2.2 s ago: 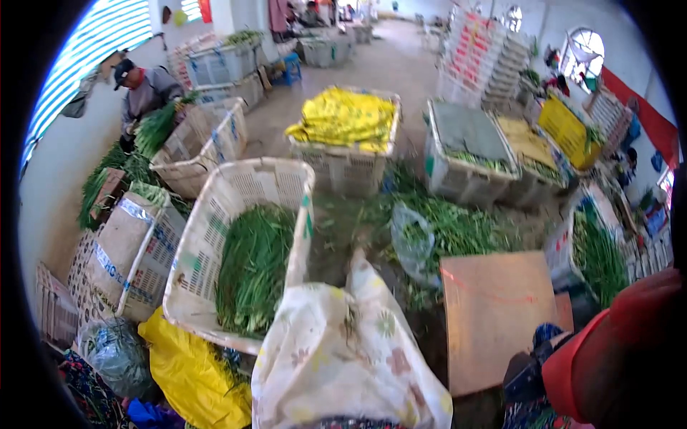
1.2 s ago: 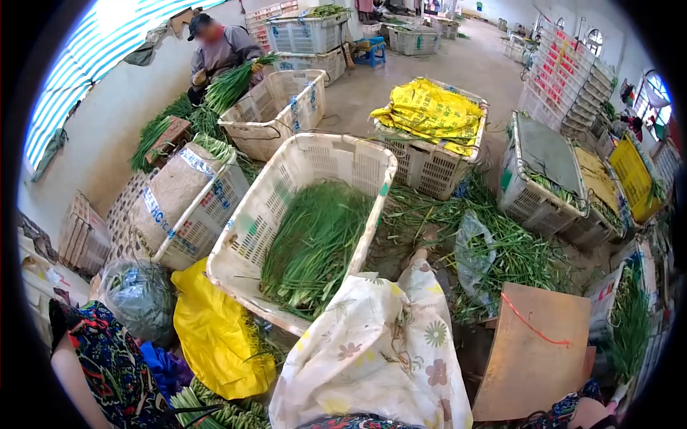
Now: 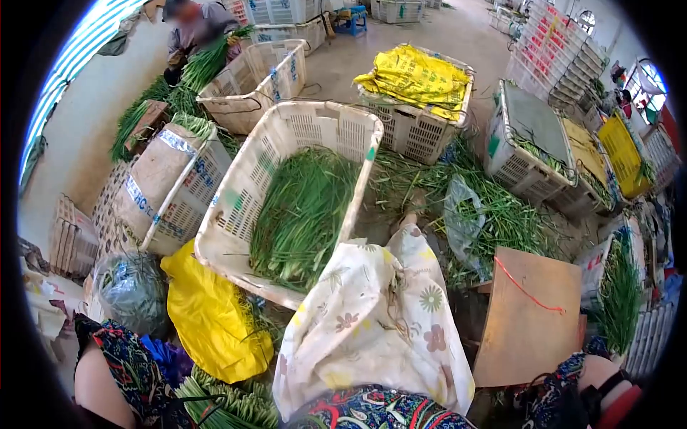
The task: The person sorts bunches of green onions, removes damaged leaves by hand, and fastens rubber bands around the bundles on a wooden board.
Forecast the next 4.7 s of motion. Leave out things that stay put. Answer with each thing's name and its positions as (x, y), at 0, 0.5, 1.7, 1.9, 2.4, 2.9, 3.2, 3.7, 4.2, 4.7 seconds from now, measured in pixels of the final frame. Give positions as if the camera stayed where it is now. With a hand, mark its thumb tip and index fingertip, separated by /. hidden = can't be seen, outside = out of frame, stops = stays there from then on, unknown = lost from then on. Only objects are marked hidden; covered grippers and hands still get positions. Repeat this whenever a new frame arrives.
bunch of green onions: hidden hidden (304, 227) (306, 225) (300, 205) (297, 197) (309, 163) (373, 152) (393, 248) (403, 242)
left hand: (269, 219)/(272, 191) (209, 185)/(209, 168) (312, 254)/(300, 266) (315, 249)/(304, 258) (289, 228)/(296, 228) (283, 207)/(292, 220) (286, 203)/(292, 199) (203, 134)/(213, 112) (422, 229)/(419, 213) (415, 227)/(411, 229)
right hand: (651, 244)/(623, 178) (417, 194)/(414, 181) unknown

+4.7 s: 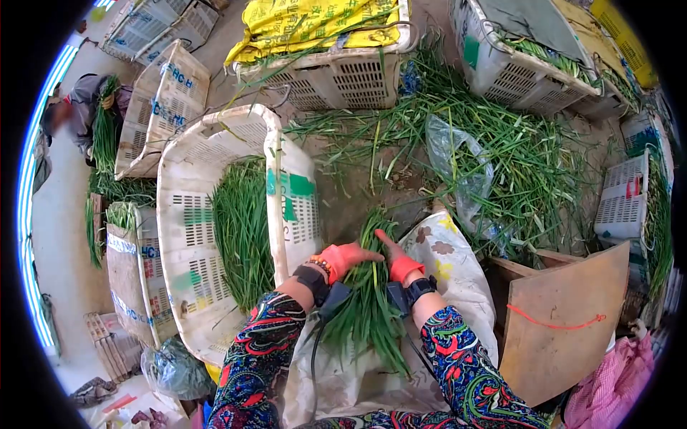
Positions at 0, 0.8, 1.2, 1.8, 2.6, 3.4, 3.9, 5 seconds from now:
bunch of green onions: (368, 287) (259, 424) outside outside outside outside outside outside
left hand: (379, 263)/(378, 255) (210, 426)/(293, 412) outside outside outside outside outside outside
right hand: (381, 228)/(368, 236) outside outside/(321, 384) outside outside outside (588, 276)/(615, 204) (638, 198)/(626, 165)

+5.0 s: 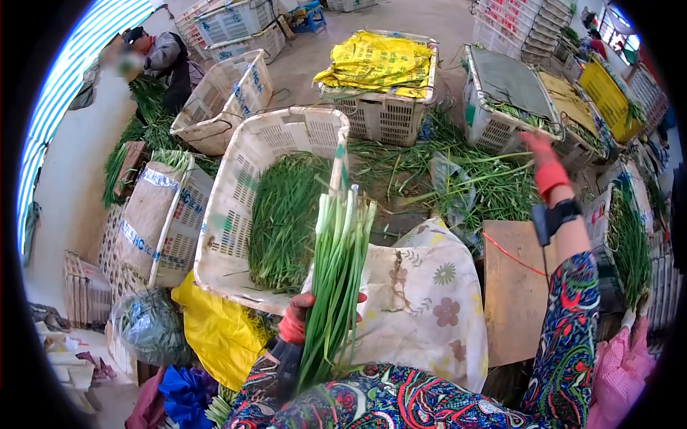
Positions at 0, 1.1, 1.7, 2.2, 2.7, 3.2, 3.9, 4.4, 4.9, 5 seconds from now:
bunch of green onions: (336, 281) (367, 235) (328, 272) (335, 272) (331, 269) (338, 271) (347, 276) (349, 296) (352, 300) (352, 303)
left hand: (309, 296)/(353, 278) (348, 326)/(340, 268) (300, 346)/(306, 331) (305, 333)/(309, 319) (302, 332)/(307, 320) (306, 332)/(310, 316) (307, 327)/(301, 296) (297, 327)/(307, 298) stops
right hand: (529, 134)/(527, 130) (355, 241)/(350, 229) (417, 186)/(406, 180) (376, 242)/(378, 211) (374, 237)/(379, 231) (490, 153)/(491, 151) (446, 156)/(435, 156) (390, 250)/(383, 252) (397, 247)/(385, 226) (385, 271)/(372, 254)

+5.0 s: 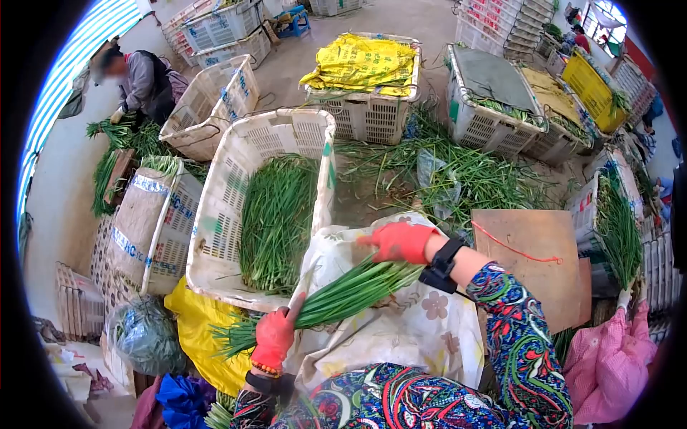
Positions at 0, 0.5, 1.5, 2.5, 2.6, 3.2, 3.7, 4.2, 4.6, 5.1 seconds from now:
bunch of green onions: (346, 295) (338, 276) (338, 282) (330, 281) (329, 275) (335, 277) (342, 279) (338, 286) (337, 288) (342, 274)
left hand: (288, 322)/(303, 294) (308, 331)/(300, 300) (306, 330)/(298, 299) (304, 341)/(305, 326) (302, 337)/(302, 318) (307, 325)/(298, 298) (306, 326)/(298, 295) (304, 331)/(298, 296) (305, 330)/(297, 295) (307, 326)/(296, 295)
right hand: (377, 260)/(363, 245) (450, 176)/(447, 181) (373, 236)/(379, 251) (492, 112)/(482, 116) (479, 127)/(481, 135) (387, 231)/(389, 226) (471, 142)/(476, 117) (371, 245)/(361, 232) (367, 244)/(363, 242) (443, 137)/(443, 132)

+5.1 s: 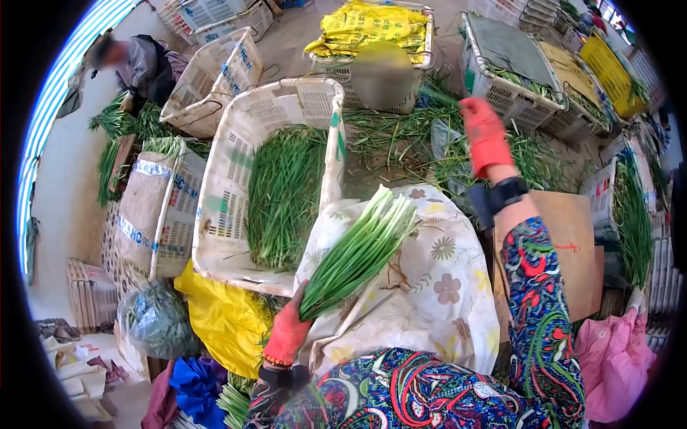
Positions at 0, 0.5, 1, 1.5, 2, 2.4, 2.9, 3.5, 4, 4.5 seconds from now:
bunch of green onions: (352, 257) (353, 262) (350, 263) (353, 267) (357, 260) (350, 257) (352, 263) (350, 254) (336, 248) (350, 249)
left hand: (315, 312)/(303, 281) (313, 318)/(306, 283) (314, 313)/(308, 280) (313, 316)/(308, 281) (313, 314)/(307, 278) (315, 311)/(306, 281) (315, 316)/(307, 281) (319, 314)/(308, 285) (314, 323)/(317, 314) (317, 315)/(316, 288)
right hand: (463, 109)/(463, 103) (392, 204)/(382, 200) (385, 231)/(387, 228) (402, 221)/(398, 224) (407, 172)/(397, 171) (447, 159)/(440, 143) (391, 235)/(403, 225) (422, 181)/(416, 181) (451, 166)/(440, 167) (404, 180)/(382, 181)

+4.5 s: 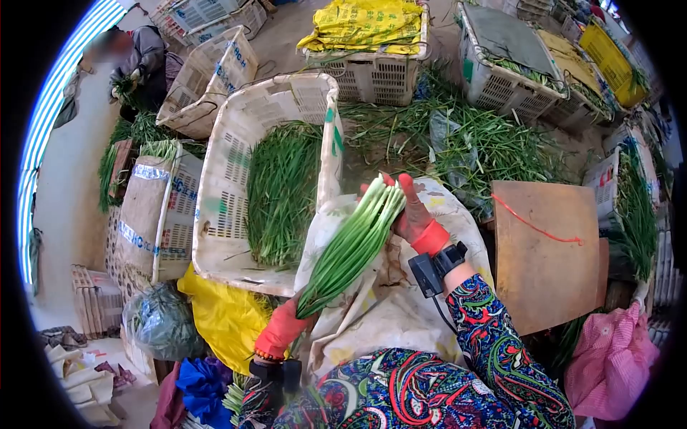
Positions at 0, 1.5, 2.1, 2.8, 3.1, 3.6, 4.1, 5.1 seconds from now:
bunch of green onions: (347, 249) (456, 127) (374, 194) (327, 203) (336, 212) (337, 217) (367, 180) (329, 247)
left hand: (316, 316)/(314, 288) (352, 256)/(356, 232) (369, 235)/(397, 233) (341, 274)/(344, 276) (344, 286)/(354, 277) (330, 287)/(343, 282) (327, 259)/(323, 230) (231, 296)/(236, 267)
right hand: (400, 177)/(378, 177) (505, 34)/(500, 20) (357, 330)/(350, 315) (397, 291)/(376, 283) (362, 249)/(361, 228) (387, 226)/(378, 235) (332, 253)/(318, 258) (273, 322)/(223, 292)

